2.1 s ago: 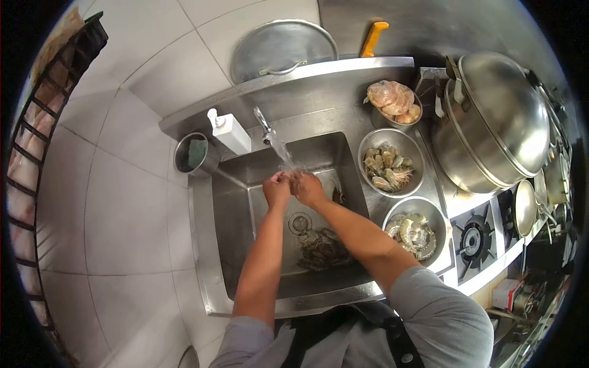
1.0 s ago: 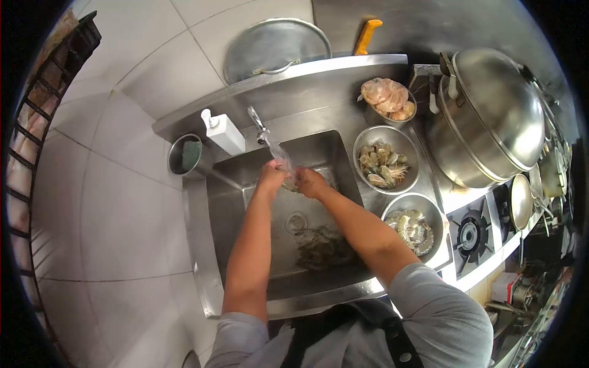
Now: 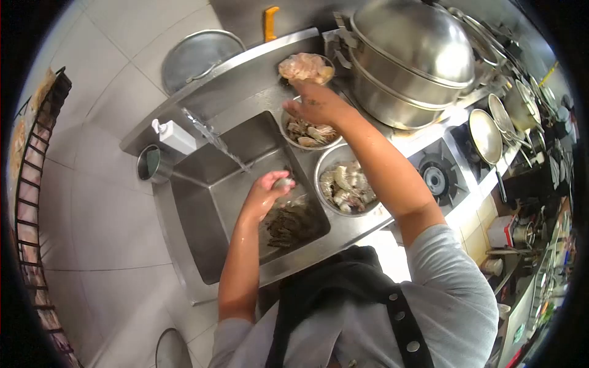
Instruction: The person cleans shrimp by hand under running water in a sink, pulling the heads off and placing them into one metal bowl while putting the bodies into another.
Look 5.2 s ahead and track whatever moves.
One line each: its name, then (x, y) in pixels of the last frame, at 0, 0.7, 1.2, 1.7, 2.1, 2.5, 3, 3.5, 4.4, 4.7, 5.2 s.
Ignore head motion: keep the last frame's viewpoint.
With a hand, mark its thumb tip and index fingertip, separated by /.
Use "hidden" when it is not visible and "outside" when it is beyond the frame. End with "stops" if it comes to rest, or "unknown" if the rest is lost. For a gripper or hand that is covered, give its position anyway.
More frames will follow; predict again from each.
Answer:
raw grey shrimp: (288, 173) (288, 173) (288, 174) (273, 188) (264, 184) (223, 164) (231, 157) (231, 163) (228, 177) (241, 206) (307, 176)
left hand: (288, 186)/(287, 173) (264, 204)/(264, 202) (292, 175)/(286, 181) (271, 187)/(264, 183) (256, 184)/(255, 176) (222, 158)/(221, 153) (228, 152)/(223, 150) (223, 151)/(217, 149) (221, 172)/(220, 167) (236, 199)/(231, 191) (308, 169)/(306, 161)
right hand: (288, 103)/(292, 86) (396, 192)/(393, 196) (374, 197)/(384, 181) (391, 199)/(393, 196) (293, 175)/(293, 164) (227, 162)/(223, 154) (231, 154)/(233, 151) (239, 152)/(241, 152) (267, 178)/(268, 174) (287, 167)/(283, 161) (328, 174)/(328, 160)

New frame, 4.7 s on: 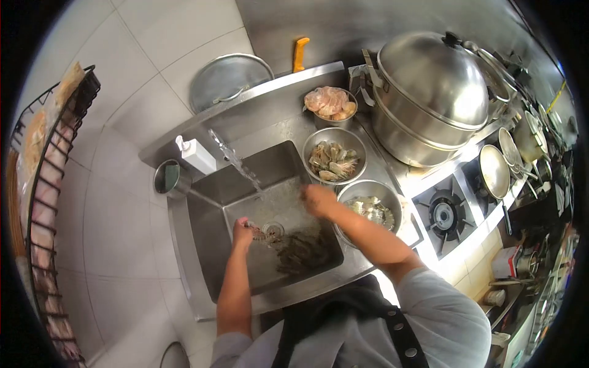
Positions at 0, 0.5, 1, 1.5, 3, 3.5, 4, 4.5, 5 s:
raw grey shrimp: (257, 231) (335, 214) hidden hidden hidden hidden hidden hidden hidden
raw grey shrimp: hidden hidden hidden hidden (252, 186) (243, 188) (243, 184) (238, 186) (264, 191)
left hand: (254, 224)/(249, 216) (330, 205)/(329, 196) (315, 192)/(309, 186) (297, 237)/(300, 236) (251, 177)/(246, 180) (242, 186)/(239, 177) (241, 174)/(240, 172) (238, 176)/(235, 175) (264, 177)/(265, 170)
right hand: (308, 200)/(305, 193) (350, 211)/(350, 197) (401, 206)/(402, 201) (403, 230)/(403, 233) (252, 192)/(255, 182) (243, 186)/(242, 183) (242, 178)/(244, 174) (255, 177)/(259, 178) (287, 224)/(286, 221)

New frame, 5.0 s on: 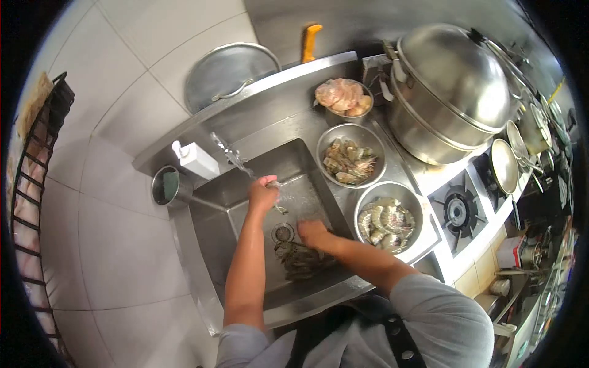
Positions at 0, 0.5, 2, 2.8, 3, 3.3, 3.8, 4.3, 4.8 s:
raw grey shrimp: (275, 196) (347, 161) (404, 210) stops
raw grey shrimp: hidden hidden hidden (253, 184) (246, 184) (247, 184) (258, 195) (247, 201) (253, 194)
left hand: (276, 184)/(276, 175) (365, 153)/(361, 142) (306, 244)/(305, 243) (247, 173)/(244, 172) (249, 178)/(245, 172) (252, 181)/(248, 174) (245, 179)/(248, 176) (238, 181)/(239, 177) (249, 172)/(249, 164)
right hand: (303, 231)/(302, 228) (333, 261)/(332, 256) (347, 250)/(347, 239) (261, 185)/(259, 175) (251, 189)/(251, 181) (255, 186)/(258, 175) (254, 180)/(256, 183) (260, 183)/(264, 178) (286, 207)/(285, 201)

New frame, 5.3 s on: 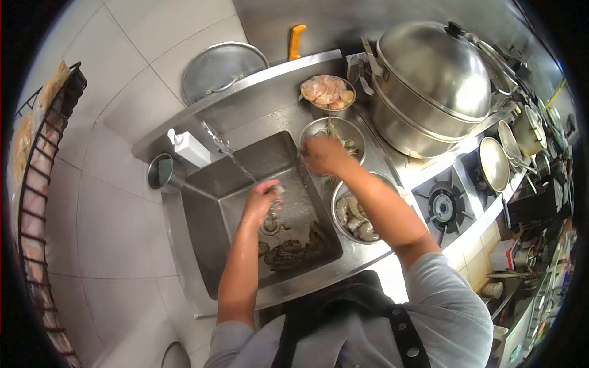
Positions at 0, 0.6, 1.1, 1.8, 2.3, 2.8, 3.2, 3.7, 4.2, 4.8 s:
raw grey shrimp: hidden hidden hidden (263, 190) (240, 169) (232, 175) (238, 174) (239, 173) (232, 183) (245, 180)
left hand: (278, 189)/(279, 179) (274, 201)/(273, 197) (284, 240)/(283, 240) (261, 190)/(257, 191) (236, 158)/(237, 157) (233, 163)/(232, 158) (236, 161)/(237, 162) (238, 161)/(237, 160) (229, 170)/(227, 167) (245, 167)/(245, 161)
right hand: (308, 157)/(311, 150) (374, 246)/(377, 244) (349, 253)/(351, 251) (342, 259)/(348, 258) (248, 168)/(246, 159) (235, 168)/(234, 164) (240, 169)/(242, 167) (241, 170)/(242, 168) (249, 170)/(250, 165) (284, 192)/(280, 189)

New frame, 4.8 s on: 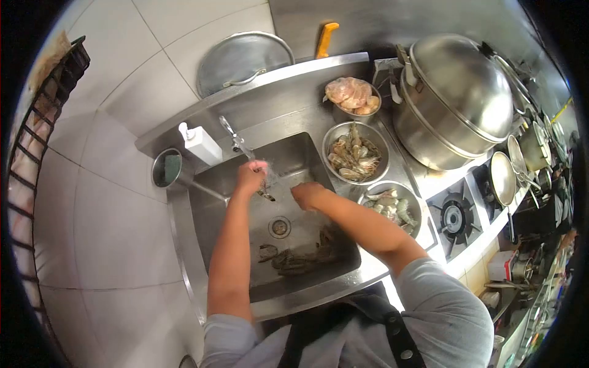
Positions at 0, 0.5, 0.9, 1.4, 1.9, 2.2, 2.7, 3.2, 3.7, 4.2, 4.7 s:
raw grey shrimp: (263, 184) (312, 183) hidden hidden hidden hidden hidden hidden hidden hidden hidden
raw grey shrimp: (268, 252) (268, 252) (268, 252) (270, 231) (273, 204) (275, 185) (252, 167) (257, 168) (259, 170) (252, 179) (258, 190)
left hand: (264, 169)/(265, 163) (322, 169)/(319, 158) (293, 205)/(289, 201) (275, 247)/(269, 244) (270, 233)/(265, 232) (269, 181)/(263, 179) (247, 156)/(242, 150) (258, 161)/(255, 157) (253, 163)/(250, 164) (243, 168)/(241, 165) (261, 178)/(261, 173)
right hand: (305, 199)/(301, 195) (359, 139)/(354, 127) (382, 241)/(385, 239) (360, 267)/(361, 263) (360, 267)/(363, 262) (316, 257)/(318, 251) (263, 171)/(262, 161) (262, 167)/(265, 160) (257, 166)/(261, 169) (256, 169)/(257, 162) (307, 207)/(304, 203)

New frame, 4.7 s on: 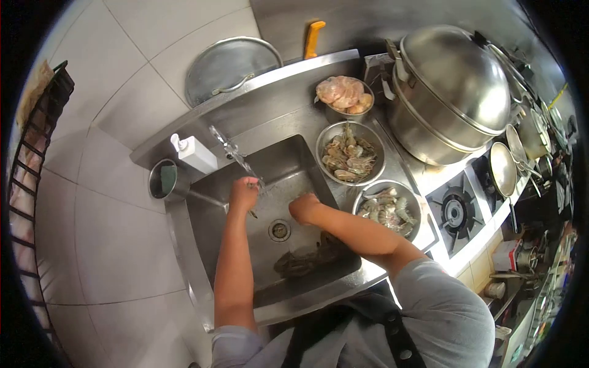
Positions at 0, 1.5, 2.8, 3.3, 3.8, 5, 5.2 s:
raw grey shrimp: hidden hidden (245, 176) (246, 182) (244, 175) (304, 197) (359, 205)
left hand: (256, 185)/(255, 180) (282, 258)/(280, 256) (245, 161)/(244, 161) (244, 168)/(239, 165) (239, 164)/(238, 157) (308, 187)/(309, 171) (362, 197)/(366, 178)
right hand: (303, 211)/(301, 208) (361, 266)/(362, 261) (249, 171)/(251, 162) (274, 168)/(276, 164) (254, 173)/(250, 163) (351, 152)/(348, 139) (383, 176)/(382, 154)

